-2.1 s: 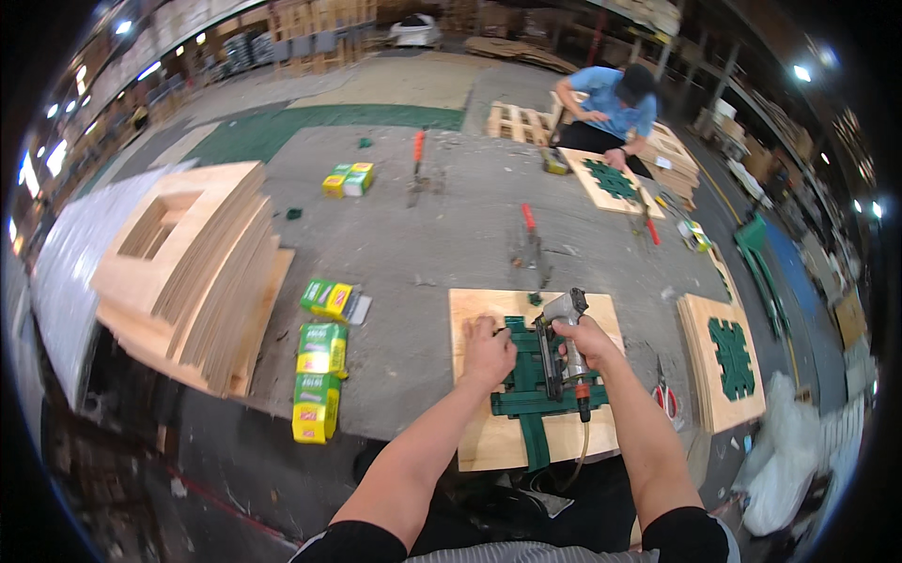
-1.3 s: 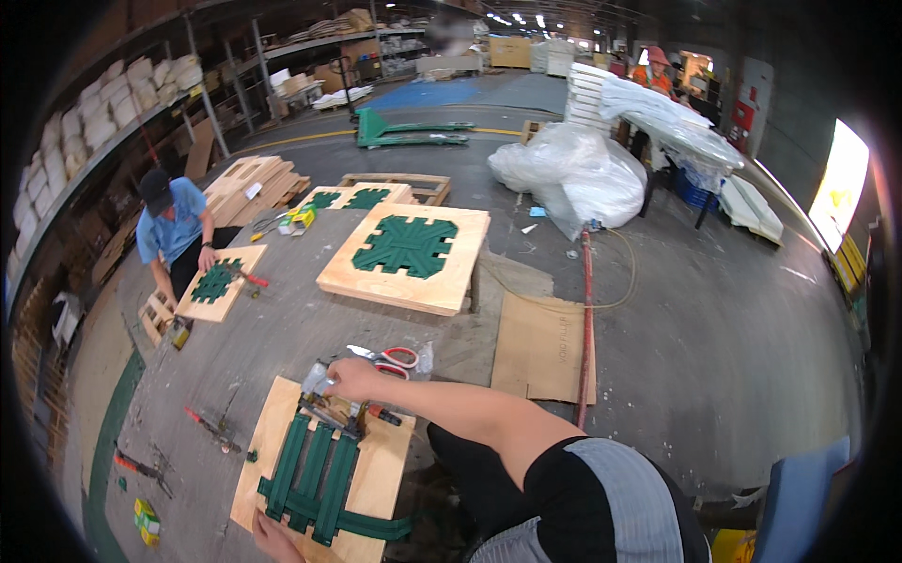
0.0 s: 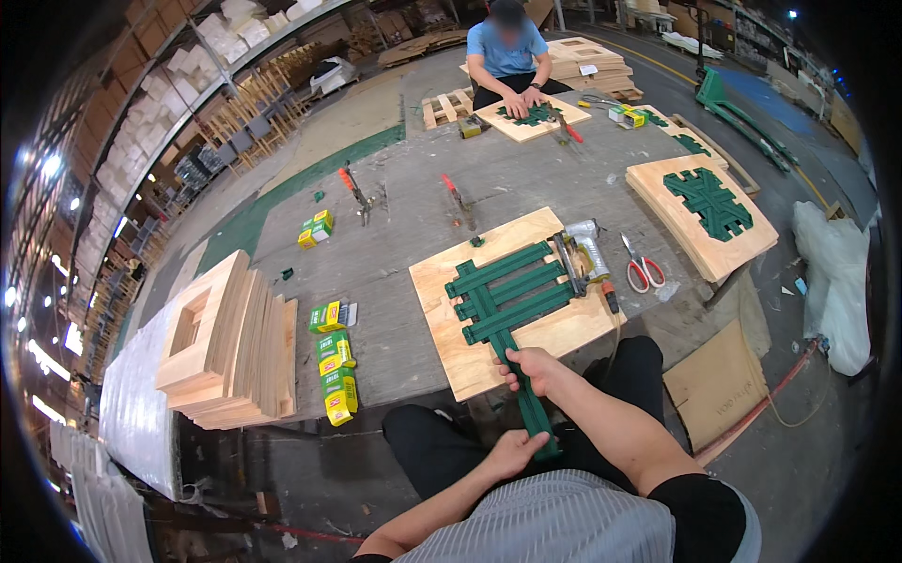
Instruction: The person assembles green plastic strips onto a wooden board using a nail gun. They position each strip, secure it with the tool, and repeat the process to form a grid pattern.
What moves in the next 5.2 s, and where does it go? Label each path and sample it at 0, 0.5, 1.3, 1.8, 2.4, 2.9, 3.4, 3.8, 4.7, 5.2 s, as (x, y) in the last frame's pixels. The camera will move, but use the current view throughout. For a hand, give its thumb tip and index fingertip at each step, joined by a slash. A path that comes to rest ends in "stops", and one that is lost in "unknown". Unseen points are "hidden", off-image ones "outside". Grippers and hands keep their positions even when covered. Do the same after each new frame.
silver pneumatic nail gun: (585, 260) (585, 260) (585, 260) (585, 260) (585, 260) (585, 260) (585, 260) (585, 260) (585, 260) (606, 265)
long green webbing strip: (526, 394) (517, 388) (523, 388) (523, 390) (526, 390) (526, 390) (526, 390) (517, 369) (515, 370) (530, 370)
left hand: (541, 436)/(540, 442) (500, 383)/(506, 342) (502, 387)/(521, 357) (505, 387)/(522, 360) (503, 388)/(524, 361) (504, 389)/(524, 363) (504, 392)/(525, 366) (523, 414)/(536, 389) (530, 385)/(524, 367) (540, 381)/(530, 362)
right hand: (507, 348)/(494, 362) (508, 366)/(504, 381) (518, 386)/(514, 403) (521, 391)/(517, 406) (523, 392)/(519, 406) (525, 395)/(521, 409) (526, 398)/(524, 413) (525, 390)/(524, 407) (541, 395)/(541, 388) (593, 258)/(599, 252)

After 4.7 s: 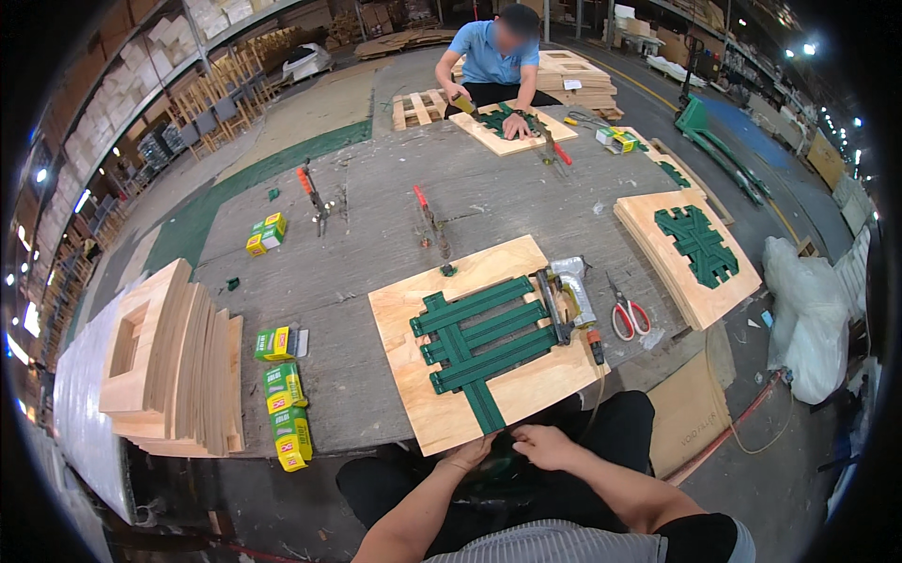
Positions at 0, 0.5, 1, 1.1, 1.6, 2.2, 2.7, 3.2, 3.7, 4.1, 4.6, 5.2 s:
silver pneumatic nail gun: (569, 300) (593, 303) (584, 338) (560, 377) (524, 413) (518, 422) (510, 426) (549, 418) (530, 415) (523, 418) (514, 421) (514, 421)
long green webbing strip: (489, 417) (509, 416) (508, 410) (506, 408) (505, 409) (503, 408) (501, 397) (498, 418) (460, 413) stops
left hand: (503, 428)/(495, 407) (513, 426)/(502, 402) (511, 425)/(505, 405) (508, 422)/(502, 402) (507, 421)/(500, 403) (506, 419)/(499, 402) (509, 422)/(501, 410) (507, 430)/(520, 435) (465, 352)/(476, 365) stops
right hand: (516, 442)/(514, 432) (579, 294)/(585, 287) (569, 308)/(577, 312) (543, 352)/(550, 347) (502, 409)/(506, 401) (497, 418)/(502, 409) (488, 426)/(493, 417) (526, 408)/(533, 400) (507, 409)/(512, 398) (499, 412)/(505, 402) (493, 416)/(497, 404) (491, 412)/(498, 403)

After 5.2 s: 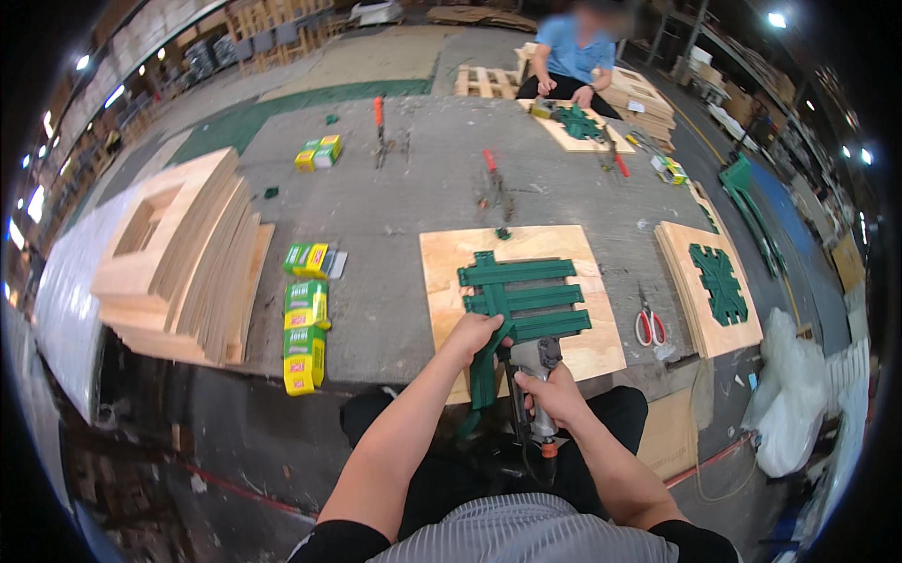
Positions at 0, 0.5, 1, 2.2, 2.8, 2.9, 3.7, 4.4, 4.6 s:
silver pneumatic nail gun: (536, 387) (599, 324) (597, 304) stops
red-handled scissors: (647, 320) (647, 320) (647, 320) (676, 319) (566, 361) (563, 359) (538, 356) (654, 317) (638, 311)
long green webbing strip: (483, 374) (506, 353) (501, 355) (492, 389) (480, 388) (481, 386) (484, 382) (495, 441) (489, 443)
left hand: (501, 314)/(506, 330) (505, 363)/(492, 371) (503, 366)/(494, 370) (506, 345)/(492, 355) (501, 328)/(506, 343) (502, 328)/(507, 343) (508, 320)/(512, 331) (511, 403)/(514, 399) (483, 401)/(494, 406)
right hand: (517, 374)/(522, 368) (592, 292)/(588, 297) (594, 281)/(604, 296) (666, 315)/(667, 303) (570, 377)/(572, 348) (567, 376)/(568, 348) (537, 372)/(534, 345) (648, 317)/(657, 305) (631, 311)/(636, 308)

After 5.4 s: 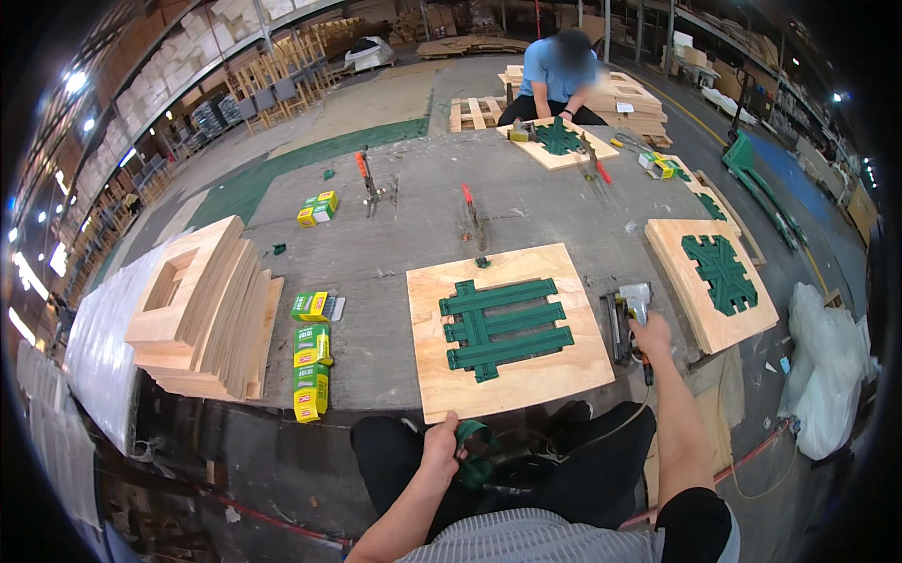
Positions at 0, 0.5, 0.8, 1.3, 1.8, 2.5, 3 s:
long green webbing strip: (474, 450) (453, 441) (492, 399) (537, 399) (524, 366) (517, 358) (526, 352)
left hand: (451, 410)/(464, 422) (440, 403)/(445, 394) (494, 367)/(479, 329) (528, 347)/(525, 339) (529, 353)/(520, 346) (517, 311)/(518, 307) (520, 298)/(514, 289)
right hand: (630, 320)/(642, 320) (597, 345)/(604, 336) (486, 438)/(482, 426) (536, 440)/(536, 439) (523, 368)/(520, 359) (523, 367)/(515, 367) (529, 391)/(537, 380)

